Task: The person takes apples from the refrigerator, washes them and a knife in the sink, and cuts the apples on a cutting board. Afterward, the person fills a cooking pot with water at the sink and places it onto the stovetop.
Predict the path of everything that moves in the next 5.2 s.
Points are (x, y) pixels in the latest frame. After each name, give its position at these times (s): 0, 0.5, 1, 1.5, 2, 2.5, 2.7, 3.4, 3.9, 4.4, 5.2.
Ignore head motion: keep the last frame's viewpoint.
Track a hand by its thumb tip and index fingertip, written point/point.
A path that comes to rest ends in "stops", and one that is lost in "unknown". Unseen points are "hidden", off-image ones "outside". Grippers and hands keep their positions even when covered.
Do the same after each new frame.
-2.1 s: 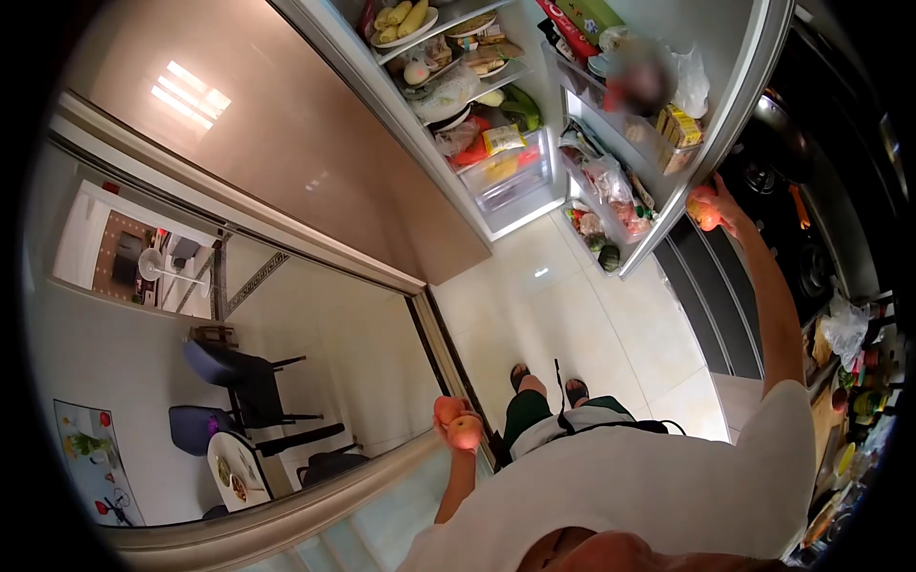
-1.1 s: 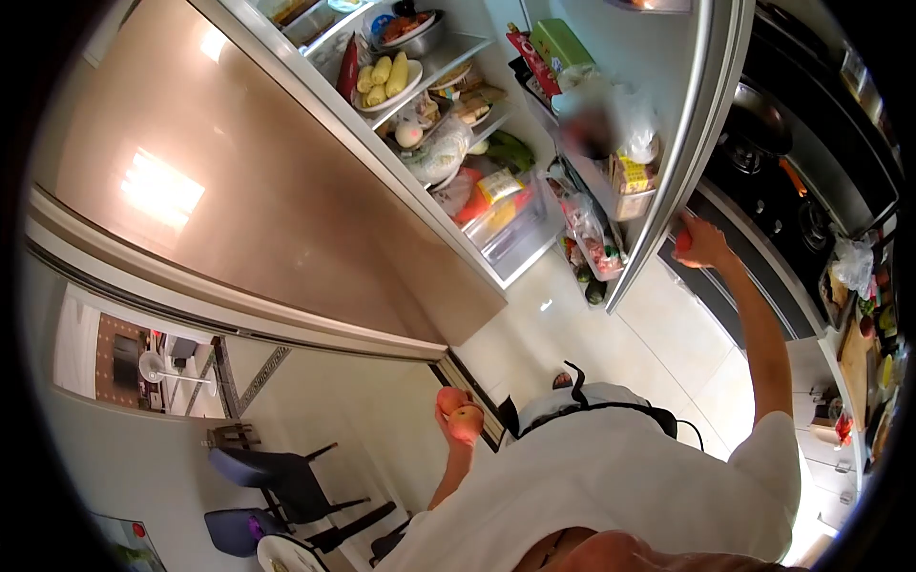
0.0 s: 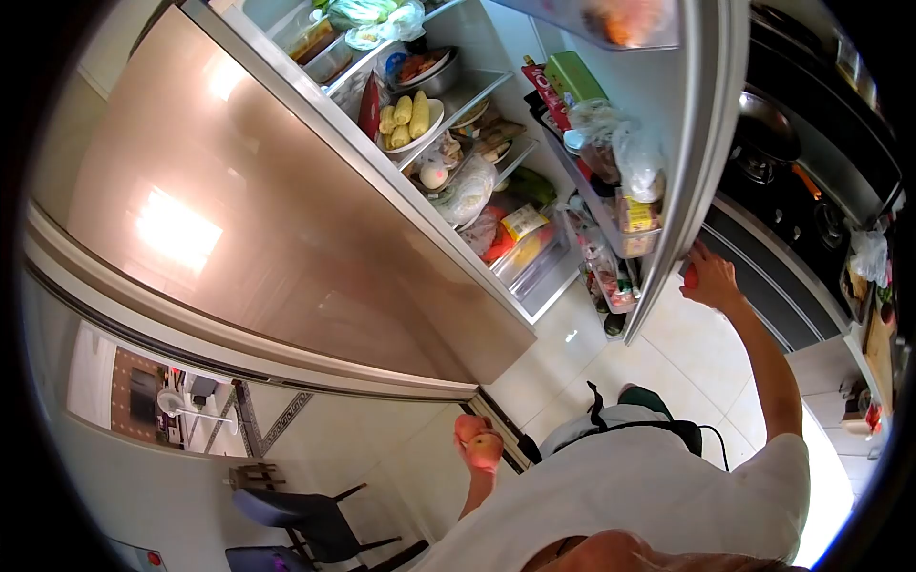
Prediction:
red apple with yellow patch: (691, 276) (691, 284) (702, 265) (709, 266) (684, 298) (619, 284) (679, 320) (841, 455) hidden hidden hidden
pinkish red apple: (469, 430) (497, 325) (502, 251) (500, 262) (521, 333) (546, 356) (590, 346) (850, 352) hidden hidden hidden
yellow-orange apple: (485, 448) (507, 354) (504, 274) (504, 284) (530, 362) (555, 389) (596, 377) (841, 372) hidden hidden hidden
refrigerator door with shelves: (644, 172) (661, 151) (664, 137) (663, 139) (648, 140) (517, 148) hidden hidden hidden hidden hidden
left hand: (454, 433)/(479, 417) (475, 330)/(508, 311) (483, 256)/(517, 242) (481, 268)/(516, 253) (502, 338)/(537, 321) (527, 363)/(563, 345) (571, 347)/(608, 337) (842, 338)/(849, 359) unknown
right hand: (688, 289)/(689, 253) (685, 271)/(710, 244) (699, 255)/(720, 237) (706, 258)/(722, 239) (675, 298)/(689, 256) (618, 302)/(610, 255) (675, 325)/(675, 303) (851, 463)/(845, 449) unknown

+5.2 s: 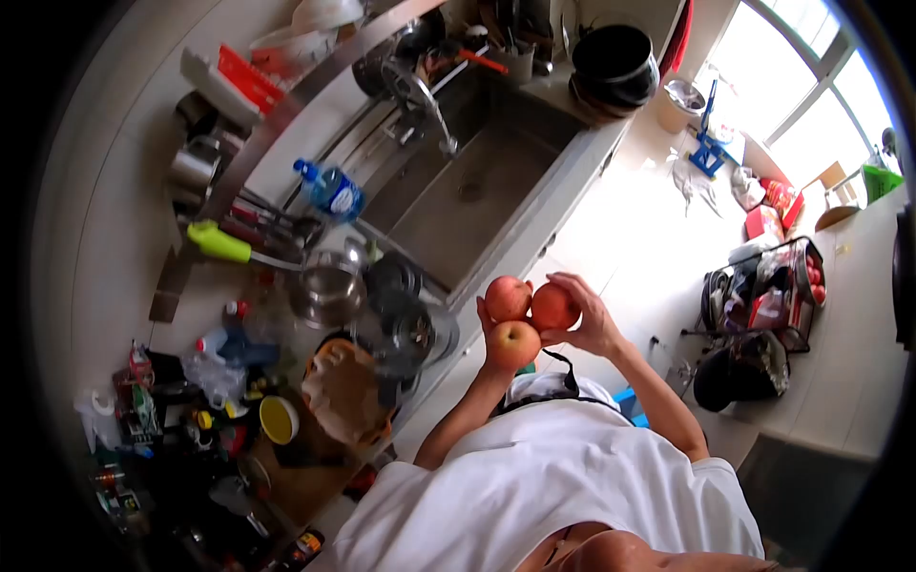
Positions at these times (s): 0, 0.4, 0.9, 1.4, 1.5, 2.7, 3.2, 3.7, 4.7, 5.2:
red apple with yellow patch: (554, 306) (553, 197) (489, 192) (460, 171) (459, 172) (451, 173) (457, 175) (434, 182) (324, 170) (393, 194)
pinkish red apple: (508, 299) (508, 208) (466, 218) (443, 196) (444, 194) (451, 203) stops
yellow-orange apple: (512, 345) (520, 266) (498, 239) (476, 211) (477, 208) (481, 123) stops
left hand: (474, 298)/(523, 282) (489, 207)/(524, 192) (459, 218)/(470, 199) (430, 205)/(445, 174) (431, 203)/(447, 172) (438, 173)/(440, 171) (444, 176)/(446, 169) (452, 174)/(416, 182) (337, 166)/(302, 178) (406, 176)/(374, 187)
right hand: (547, 334)/(554, 276) (564, 175)/(547, 162) (435, 127)/(425, 134) (447, 161)/(438, 161) (462, 175)/(452, 172) (448, 168)/(442, 171) (454, 162)/(447, 164) (453, 171)/(449, 184) (316, 158)/(300, 158) (385, 191)/(366, 180)

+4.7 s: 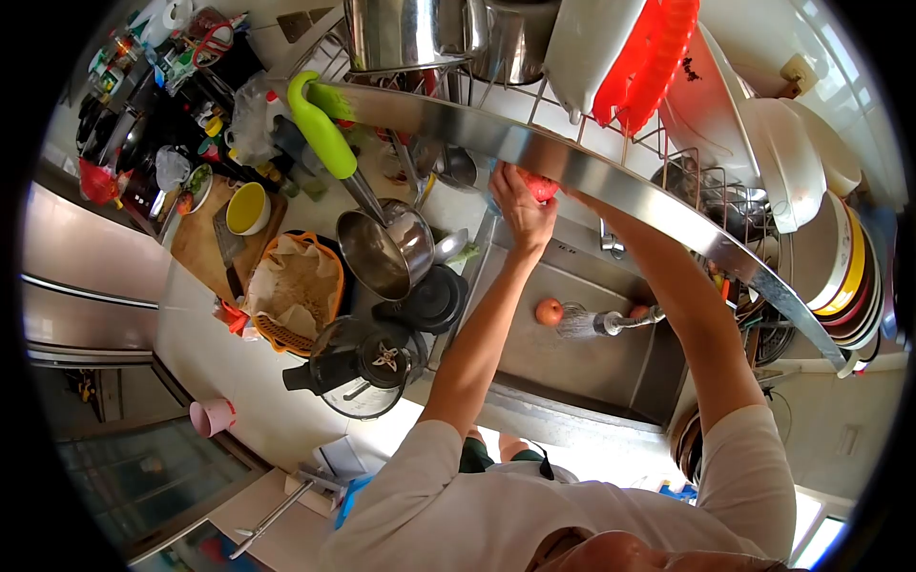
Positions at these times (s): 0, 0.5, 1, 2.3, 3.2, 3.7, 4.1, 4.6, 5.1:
red apple with yellow patch: (537, 184) (534, 285) (556, 337) (560, 349) (575, 340) (579, 324) (580, 328) (576, 311) (576, 331)
left hand: (548, 196)/(516, 159) (559, 292)/(535, 255) (568, 348)/(555, 321) (547, 334)/(556, 327) (573, 314)/(583, 321) (582, 317)/(581, 308) (583, 319)/(576, 309) (584, 313)/(582, 304) (568, 308)/(582, 309)
right hand: (550, 168)/(543, 143) (531, 283)/(540, 250) (559, 364)/(561, 341) (563, 347)/(563, 339) (579, 321)/(580, 315) (572, 309)/(570, 307) (580, 312)/(573, 307) (589, 313)/(576, 308) (564, 310)/(563, 305)

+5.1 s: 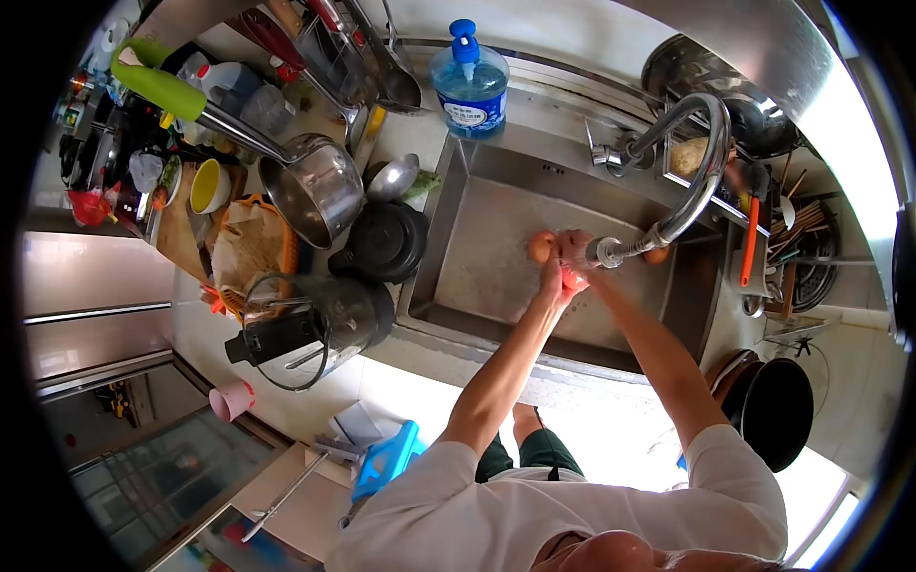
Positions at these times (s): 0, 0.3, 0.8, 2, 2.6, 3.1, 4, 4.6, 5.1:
red apple with yellow patch: (571, 267) (565, 257) (595, 234) (528, 272) stops
pinkish red apple: (541, 247) (541, 247) (541, 247) (586, 251) (576, 258) (585, 285) (549, 308) stops
yellow-orange apple: (655, 253) (655, 253) (655, 253) (655, 253) (655, 253) (632, 258) (573, 269) (581, 252) (586, 252)
left hand: (558, 239)/(578, 240) (553, 236)/(563, 235) (580, 219)/(591, 222) (581, 249)/(578, 236) (574, 242)/(577, 237) (593, 275)/(590, 269) (562, 246)/(585, 251) (565, 238)/(577, 233) (582, 241)/(584, 229)
right hand: (557, 243)/(557, 237) (560, 247)/(559, 242) (567, 252)/(570, 244) (587, 240)/(581, 237) (598, 256)/(594, 244) (638, 250)/(645, 247) (566, 281)/(571, 246) (578, 241)/(573, 233) (597, 232)/(585, 220)

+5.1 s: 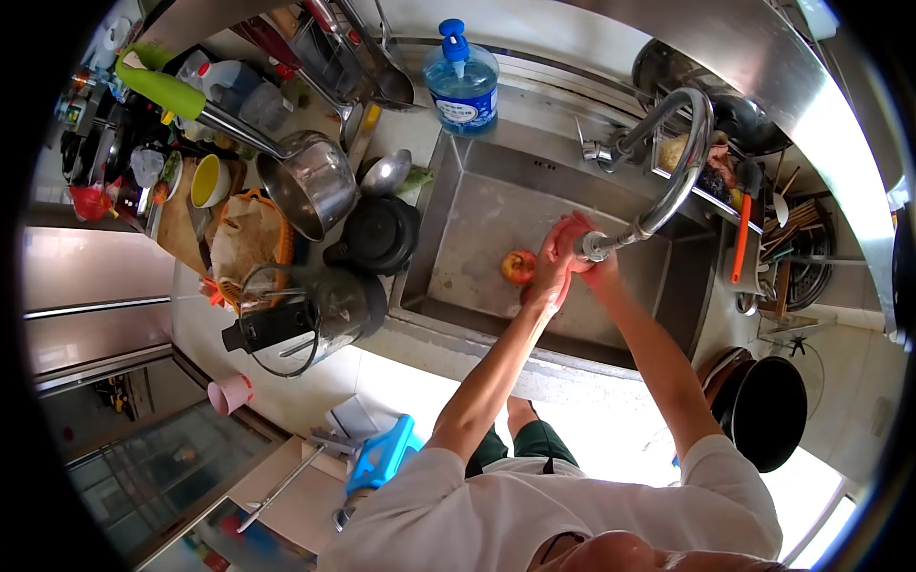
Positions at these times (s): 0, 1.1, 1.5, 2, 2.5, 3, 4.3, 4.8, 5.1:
red apple with yellow patch: (520, 266) (520, 266) (520, 266) (515, 262) (528, 262) (524, 260) (568, 254) (561, 254) (557, 259)
pinkish red apple: (527, 296) (527, 296) (546, 302) (578, 282) (575, 269) (557, 265) (607, 256) (614, 252) (604, 264)
yellow-orange apple: (575, 246) (579, 243) (564, 246) (544, 289) (537, 298) (527, 294) (539, 262) (517, 246) (516, 247)
left hand: (570, 235)/(572, 224) (591, 249)/(582, 221) (581, 261)/(567, 228) (544, 303)/(538, 273) (532, 309)/(544, 284) (526, 311)/(534, 278) (514, 262)/(561, 246) (497, 254)/(547, 237) (497, 252)/(545, 242)
right hand: (586, 227)/(575, 215) (594, 225)/(575, 225) (529, 296)/(541, 272) (588, 272)/(582, 271) (557, 282)/(581, 247) (564, 256)/(555, 253) (629, 244)/(602, 236) (632, 244)/(607, 237) (606, 260)/(604, 242)

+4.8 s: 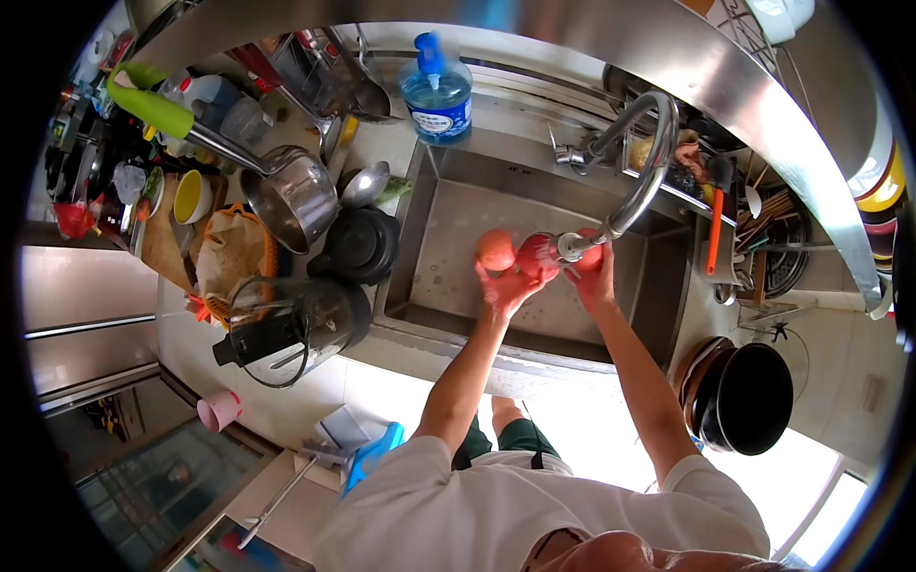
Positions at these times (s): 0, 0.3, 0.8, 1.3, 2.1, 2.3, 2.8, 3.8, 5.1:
red apple with yellow patch: (538, 256) (534, 260) (542, 257) (538, 264) (461, 279) (462, 285) (498, 341) (110, 389) (134, 246)
pinkish red apple: (587, 252) (573, 263) (595, 227) (529, 164) (556, 147) (577, 233) (608, 345) (411, 361) (162, 256)
yellow-orange apple: (495, 250) (494, 251) (529, 261) (559, 271) (487, 279) (487, 285) (505, 312) (142, 372) (145, 243)
chrome faucet handle: (561, 150) (561, 150) (561, 150) (557, 142) (571, 132) (572, 141) (572, 141) hidden hidden
left hand: (476, 259)/(523, 240) (476, 257)/(522, 245) (570, 258)/(560, 245) (563, 275)/(550, 256) (497, 298)/(473, 266) (496, 305)/(476, 274) (510, 327)/(503, 303) (144, 426)/(152, 320) (147, 250)/(132, 240)
right hand: (607, 243)/(582, 237) (582, 260)/(579, 243) (583, 245)/(599, 209) (521, 173)/(537, 143) (571, 140)/(557, 140) (577, 225)/(575, 227) (590, 350)/(618, 323) (414, 380)/(447, 310) (179, 273)/(178, 248)

